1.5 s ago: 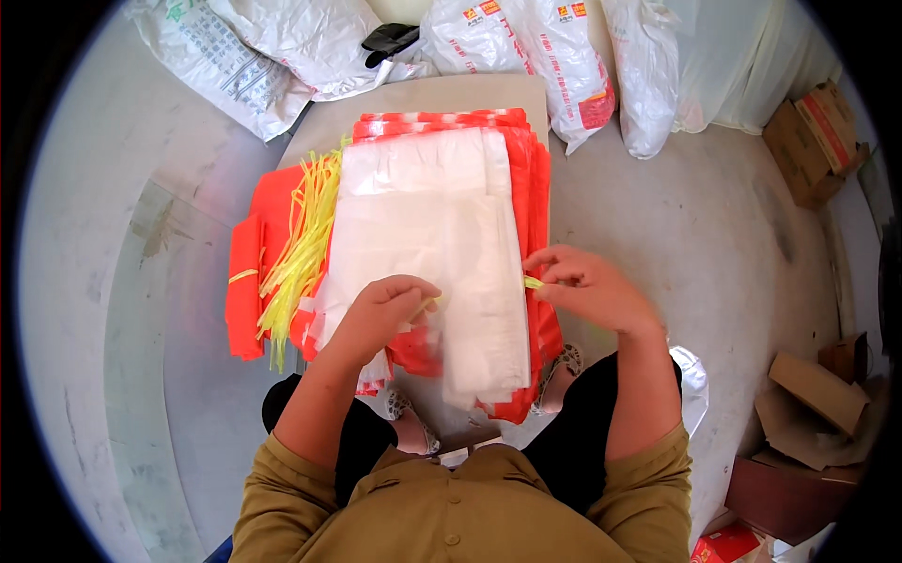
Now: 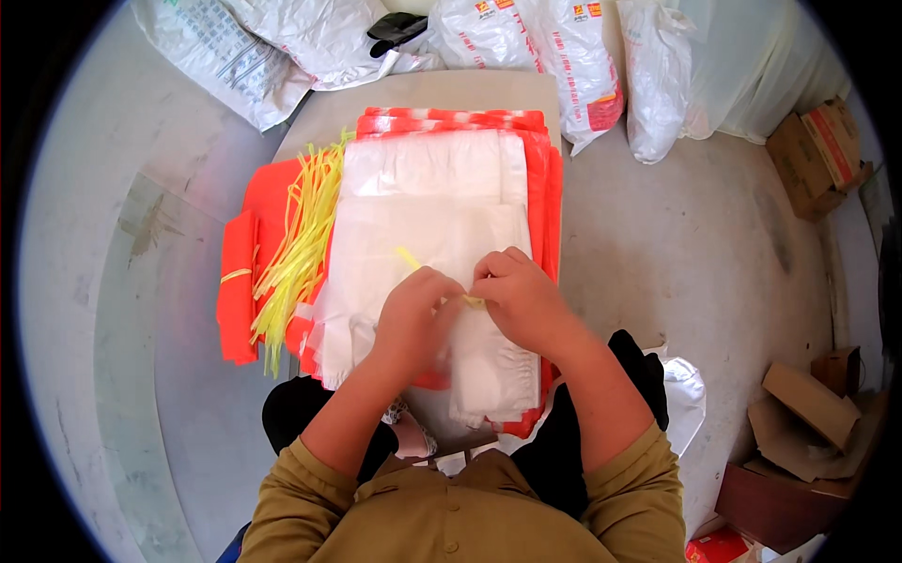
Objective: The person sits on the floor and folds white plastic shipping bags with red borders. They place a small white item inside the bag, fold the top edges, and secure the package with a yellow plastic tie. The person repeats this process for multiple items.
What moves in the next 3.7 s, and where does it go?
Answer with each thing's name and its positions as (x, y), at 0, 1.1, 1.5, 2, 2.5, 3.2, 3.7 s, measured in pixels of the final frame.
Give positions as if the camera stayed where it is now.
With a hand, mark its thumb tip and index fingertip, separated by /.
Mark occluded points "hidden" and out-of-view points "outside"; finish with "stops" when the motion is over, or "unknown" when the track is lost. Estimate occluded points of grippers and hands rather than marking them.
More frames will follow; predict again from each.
folded bundle of white plastic bags: (493, 310) (493, 310) (497, 318) (502, 323) stops
left hand: (455, 301)/(453, 294) (441, 304)/(444, 298) (453, 306)/(460, 299) (444, 304)/(446, 299) (441, 310)/(442, 307) (465, 315)/(473, 294) (466, 298)/(463, 296)
right hand: (482, 300)/(478, 295) (501, 304)/(499, 297) (493, 309)/(502, 309) (484, 303)/(500, 310) (484, 294)/(501, 305) (480, 308)/(485, 302) (481, 307)/(486, 297)

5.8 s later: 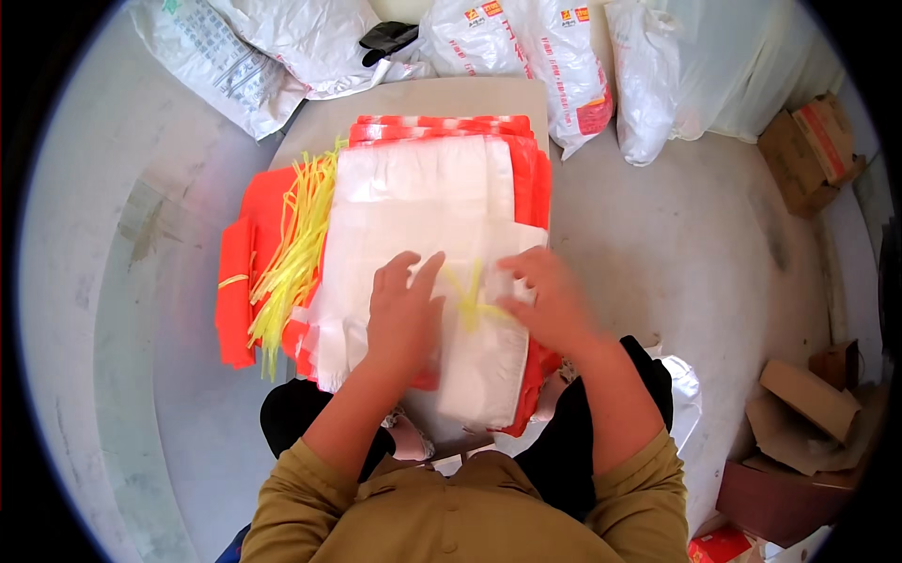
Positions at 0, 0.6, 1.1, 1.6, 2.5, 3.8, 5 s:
folded bundle of white plastic bags: (490, 324) (451, 366) (494, 412) (469, 437) (644, 458) (623, 409) (616, 415)
yellow plastic tie: (471, 305) (451, 335) (497, 386) (479, 397) (647, 413) (614, 411) (605, 418)
left hand: (434, 294)/(435, 274) (448, 359)/(470, 337) (496, 442)/(495, 396) (464, 420)/(478, 405) (495, 451)/(515, 444) (521, 452)/(516, 471) (516, 459)/(515, 475)
right hand: (508, 294)/(509, 278) (539, 326)/(543, 276) (518, 401)/(522, 366) (505, 431)/(521, 394) (629, 468)/(648, 419) (575, 423)/(586, 416) (566, 438)/(573, 437)

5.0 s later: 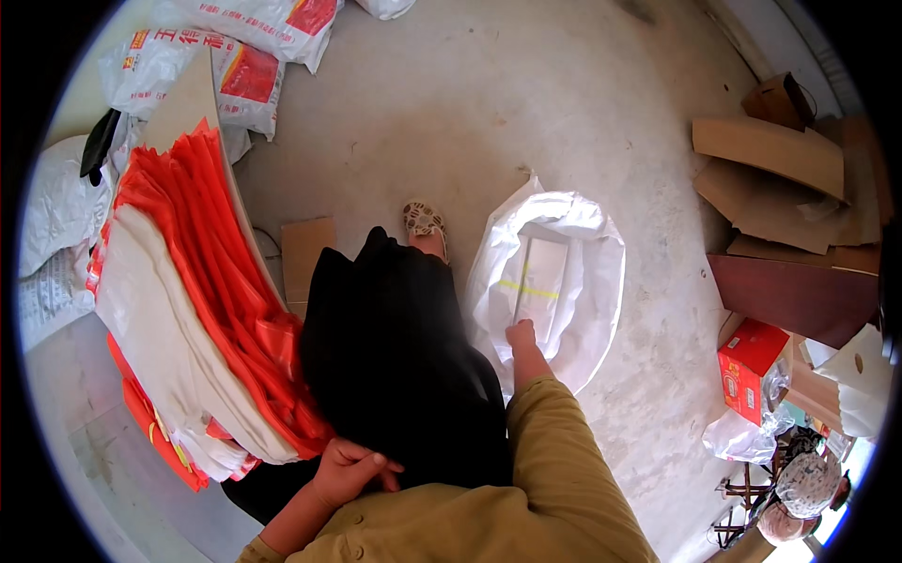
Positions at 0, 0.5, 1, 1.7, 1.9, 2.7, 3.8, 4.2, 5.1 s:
left hand: (382, 456)/(397, 468) (381, 456)/(397, 468) (409, 438)/(428, 447) (189, 402)/(162, 387) (206, 404)/(174, 376) (168, 420)/(160, 400) (145, 450)/(162, 421) (139, 427)/(147, 385) (161, 438)/(181, 419)
right hand: (510, 326)/(518, 319) (490, 323)/(488, 311) (523, 304)/(529, 292) (390, 292)/(380, 253) (284, 376)/(249, 352) (239, 409)/(203, 398) (201, 390)/(196, 379) (188, 384)/(191, 370) (202, 387)/(195, 374)

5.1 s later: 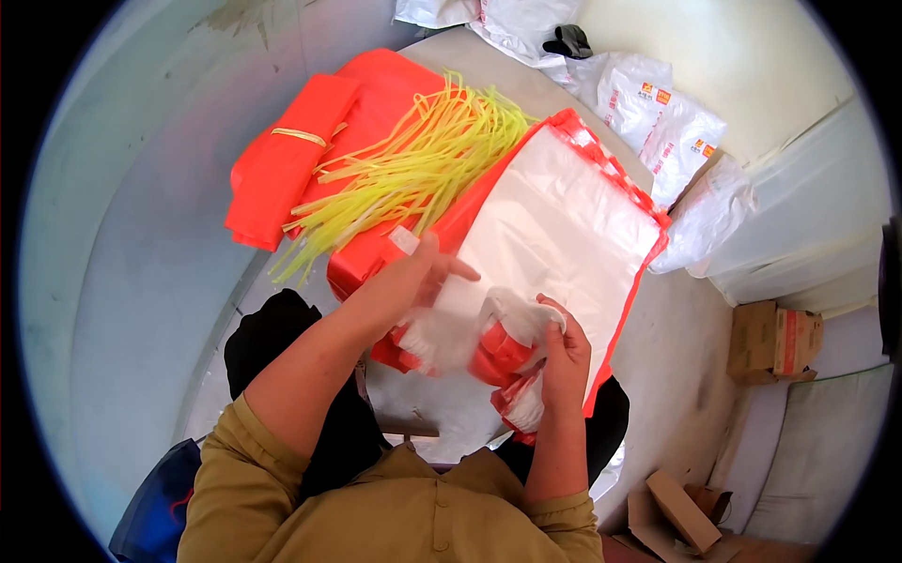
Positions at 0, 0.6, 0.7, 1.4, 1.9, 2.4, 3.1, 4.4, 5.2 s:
left hand: (431, 232)/(475, 275) (478, 246)/(496, 287) (511, 250)/(522, 282) (495, 284)/(515, 277) (513, 309)/(521, 301) (526, 292)/(520, 290) (521, 295)/(515, 296) (503, 326)/(521, 324) (505, 326)/(520, 321)
right hand: (549, 322)/(541, 303) (522, 350)/(521, 334) (520, 346)/(522, 336) (536, 341)/(534, 323) (547, 323)/(548, 305) (599, 356)/(608, 334) (597, 357)/(602, 330) (593, 283)/(570, 265) (592, 292)/(590, 264)

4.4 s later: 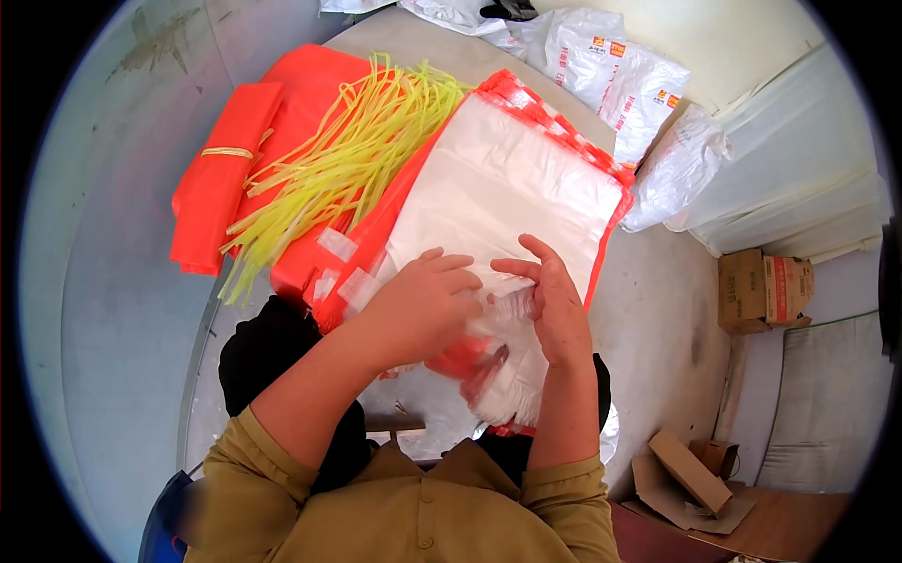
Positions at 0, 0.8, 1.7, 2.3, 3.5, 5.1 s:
left hand: (451, 318)/(470, 313) (453, 318)/(468, 311) (470, 296)/(472, 284) (453, 293)/(468, 275) (439, 275)/(460, 260) (411, 253)/(405, 210)
right hand: (544, 259)/(519, 241) (545, 268)/(540, 238) (512, 286)/(512, 253) (497, 317)/(495, 288) (506, 301)/(500, 277) (563, 280)/(573, 250)

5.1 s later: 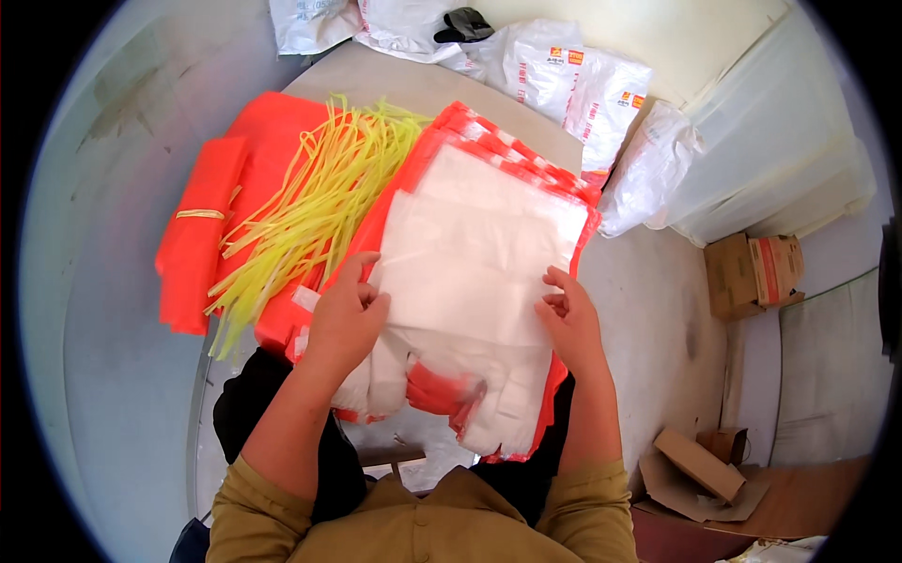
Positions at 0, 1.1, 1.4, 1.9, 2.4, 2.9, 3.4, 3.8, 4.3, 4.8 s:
batch of white plastic bags with handles: (465, 274) (463, 276) (466, 276) (464, 275) (470, 277) (474, 314) (476, 282) (471, 284) (468, 281) (481, 277)
left hand: (383, 300)/(373, 257) (406, 275)/(414, 254) (410, 275)/(417, 255) (404, 269)/(401, 246) (401, 338)/(419, 291) (399, 315)/(404, 293) (402, 279)/(390, 223) (392, 274)/(384, 232) (427, 310)/(440, 269) (417, 302)/(434, 278)
right hand: (538, 307)/(546, 274) (521, 294)/(521, 266) (522, 292)/(523, 266) (516, 308)/(512, 278) (523, 343)/(508, 304) (555, 330)/(550, 326) (539, 259)/(542, 258) (493, 320)/(491, 284) (504, 321)/(486, 282) (550, 291)/(539, 270)

